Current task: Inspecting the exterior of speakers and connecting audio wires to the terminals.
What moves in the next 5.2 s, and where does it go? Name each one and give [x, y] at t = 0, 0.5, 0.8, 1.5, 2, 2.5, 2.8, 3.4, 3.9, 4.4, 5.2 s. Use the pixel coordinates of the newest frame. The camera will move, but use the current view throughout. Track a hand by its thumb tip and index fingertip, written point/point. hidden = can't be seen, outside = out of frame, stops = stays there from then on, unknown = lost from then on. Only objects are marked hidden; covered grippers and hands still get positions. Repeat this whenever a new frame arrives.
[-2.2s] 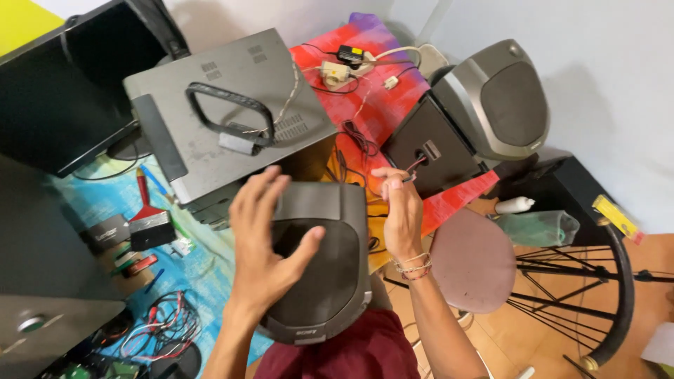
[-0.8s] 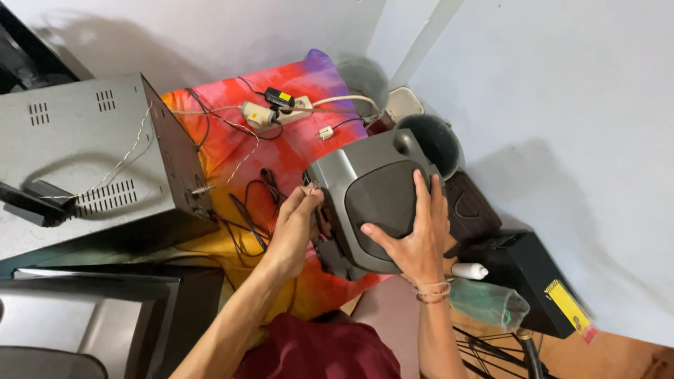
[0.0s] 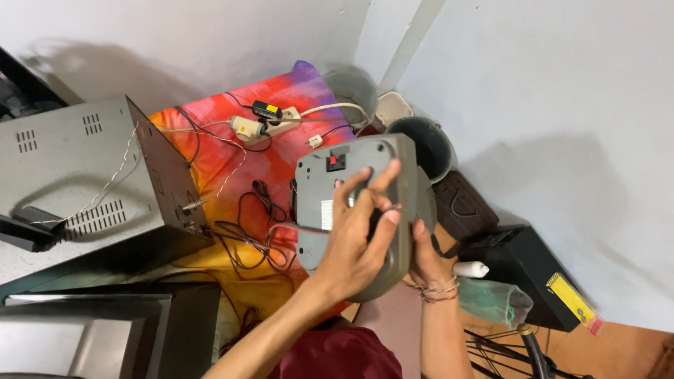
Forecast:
small gray speaker: [358, 211] [374, 214] stops
red and black speaker wire: [381, 211] [356, 185] [358, 187] [359, 206] [362, 245] [363, 274] [364, 284] [368, 287] [370, 298] [367, 302] [371, 312]
left hand: [395, 216]/[391, 216] [363, 186]/[362, 193] [365, 190]/[362, 194] [369, 216]/[354, 213] [365, 255]/[350, 249] [365, 283]/[349, 273] [364, 296]/[346, 285] [364, 299]/[348, 288] [369, 309]/[350, 300] [379, 326]/[366, 311] [380, 334]/[371, 323]
right hand: [413, 212]/[405, 211] [403, 210]/[413, 193] [409, 205]/[428, 168] [378, 204]/[376, 196] [391, 233]/[379, 225] [381, 278]/[379, 253] [380, 291]/[390, 276] [387, 307]/[397, 276] [388, 304]/[397, 299] [389, 299]/[379, 283] [388, 311]/[382, 296]

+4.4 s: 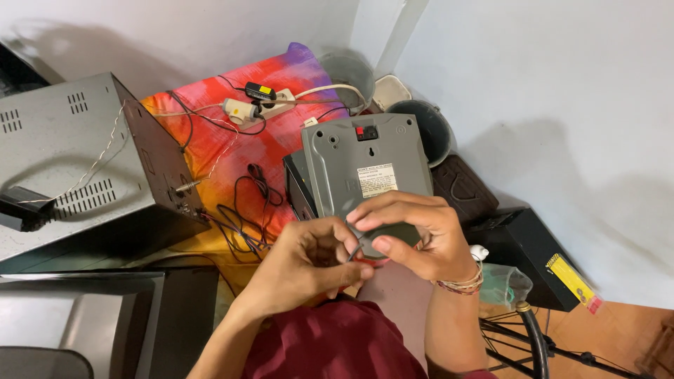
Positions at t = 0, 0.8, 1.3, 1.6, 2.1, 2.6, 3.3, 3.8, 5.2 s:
small gray speaker: [368, 181] [368, 181] [368, 181] [368, 181] [368, 181] [368, 181] [368, 181] [369, 195] [367, 198]
red and black speaker wire: [355, 251] [359, 261] [364, 271] [363, 272] [330, 270] [268, 284] [389, 156] [395, 145] [356, 161]
left hand: [367, 274]/[354, 260] [368, 282]/[359, 272] [368, 300]/[363, 284] [367, 299]/[362, 283] [335, 291]/[328, 282] [273, 296]/[257, 291] [355, 182]/[365, 150] [361, 127]/[364, 110] [339, 131]/[333, 120]
right hand: [377, 248]/[366, 230] [376, 259]/[369, 244] [376, 275]/[378, 260] [378, 276]/[380, 263] [349, 268]/[342, 248] [283, 307]/[294, 268] [394, 167]/[389, 155] [401, 142]/[394, 142] [374, 145]/[351, 146]

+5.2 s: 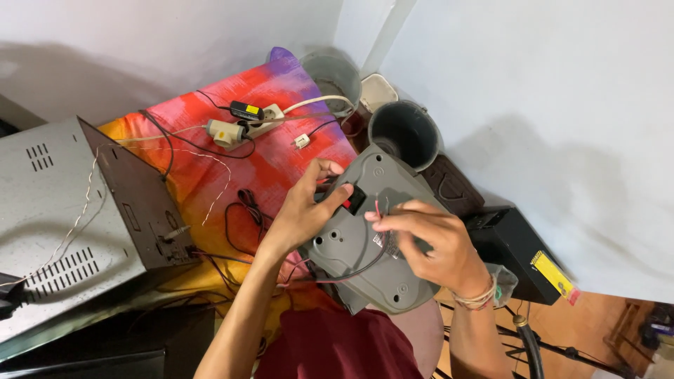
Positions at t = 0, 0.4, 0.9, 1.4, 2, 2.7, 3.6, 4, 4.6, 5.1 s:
red and black speaker wire: [381, 240] [381, 226] [385, 228] [387, 225] [382, 222] [375, 216] [370, 209] [371, 211] [364, 205] [362, 210]
right hand: [400, 219]/[375, 224] [396, 196]/[385, 203] [390, 186]/[382, 187] [377, 192]/[380, 191] [374, 190]/[373, 189] [372, 183]/[371, 180] [373, 180]/[368, 182] [382, 171]/[363, 184] [377, 181]/[366, 178] [376, 176]/[365, 189]

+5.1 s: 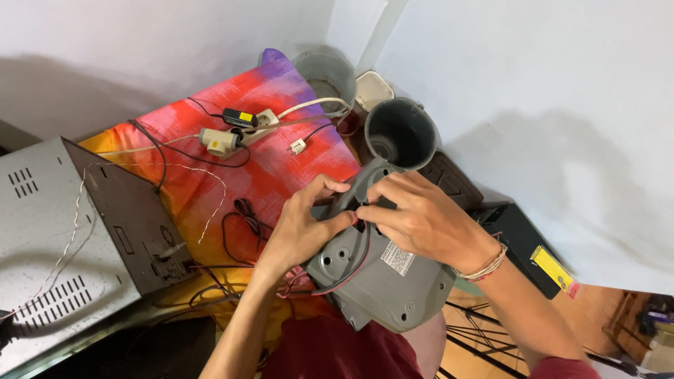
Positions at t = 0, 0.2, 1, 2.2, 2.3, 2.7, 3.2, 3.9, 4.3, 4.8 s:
red and black speaker wire: [366, 240] [364, 243] [376, 241] [370, 244] [370, 241] [374, 246] [377, 246] [377, 250] [377, 248] [377, 240]
left hand: [356, 218]/[349, 191] [353, 217]/[347, 191] [352, 214]/[348, 192] [352, 209]/[349, 189] [352, 208]/[349, 189] [351, 209]/[347, 189] [350, 210]/[347, 190] [350, 209]/[348, 191] [351, 210]/[348, 189] [360, 211]/[363, 199]
right hand: [381, 204]/[370, 218] [376, 217]/[370, 228] [372, 209]/[364, 212] [372, 221]/[362, 200] [368, 213]/[374, 188] [372, 213]/[370, 209] [380, 216]/[394, 226] [373, 221]/[391, 230] [375, 215]/[392, 224] [375, 223]/[375, 210]

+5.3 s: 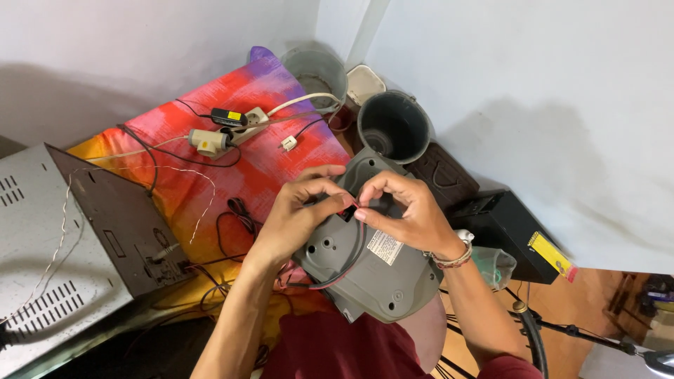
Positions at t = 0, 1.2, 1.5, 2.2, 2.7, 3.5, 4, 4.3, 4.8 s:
red and black speaker wire: [362, 232] [366, 234] [369, 237] [368, 242] [367, 243] [363, 242] [363, 245] [363, 245] [368, 248]
left hand: [351, 200]/[353, 199] [348, 209]/[341, 174] [345, 206]/[344, 177] [341, 206]/[343, 178] [341, 205]/[343, 180] [336, 199]/[339, 177] [343, 210]/[337, 185] [352, 208]/[338, 190] [354, 202]/[337, 189]
right hand: [358, 215]/[359, 202] [366, 210]/[360, 205] [368, 209]/[367, 211] [362, 216]/[373, 224] [362, 213]/[368, 221] [345, 212]/[361, 217] [437, 194]/[431, 180] [449, 227]/[439, 222] [379, 231]/[376, 226]

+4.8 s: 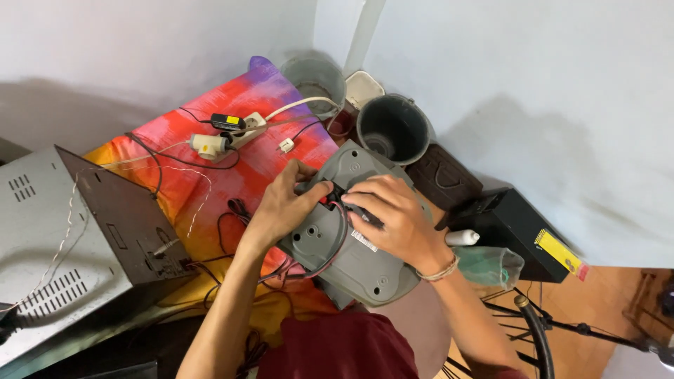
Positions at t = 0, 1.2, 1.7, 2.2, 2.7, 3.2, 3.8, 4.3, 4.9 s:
small gray speaker: [358, 230] [356, 230] [357, 230] [358, 230] [353, 229] [325, 221] stops
red and black speaker wire: [344, 230] [340, 216] [343, 217] [340, 217] [333, 232] stops
left hand: [329, 186]/[316, 177] [319, 183]/[309, 176] [318, 184]/[309, 178] [318, 183]/[309, 176] [302, 197]/[299, 189] [255, 243]/[262, 245] outside outside outside
right hand: [347, 207]/[343, 201] [334, 177]/[330, 183] [334, 174]/[331, 190] [337, 185]/[332, 184] [426, 183]/[416, 185] [394, 237]/[399, 214] outside outside outside

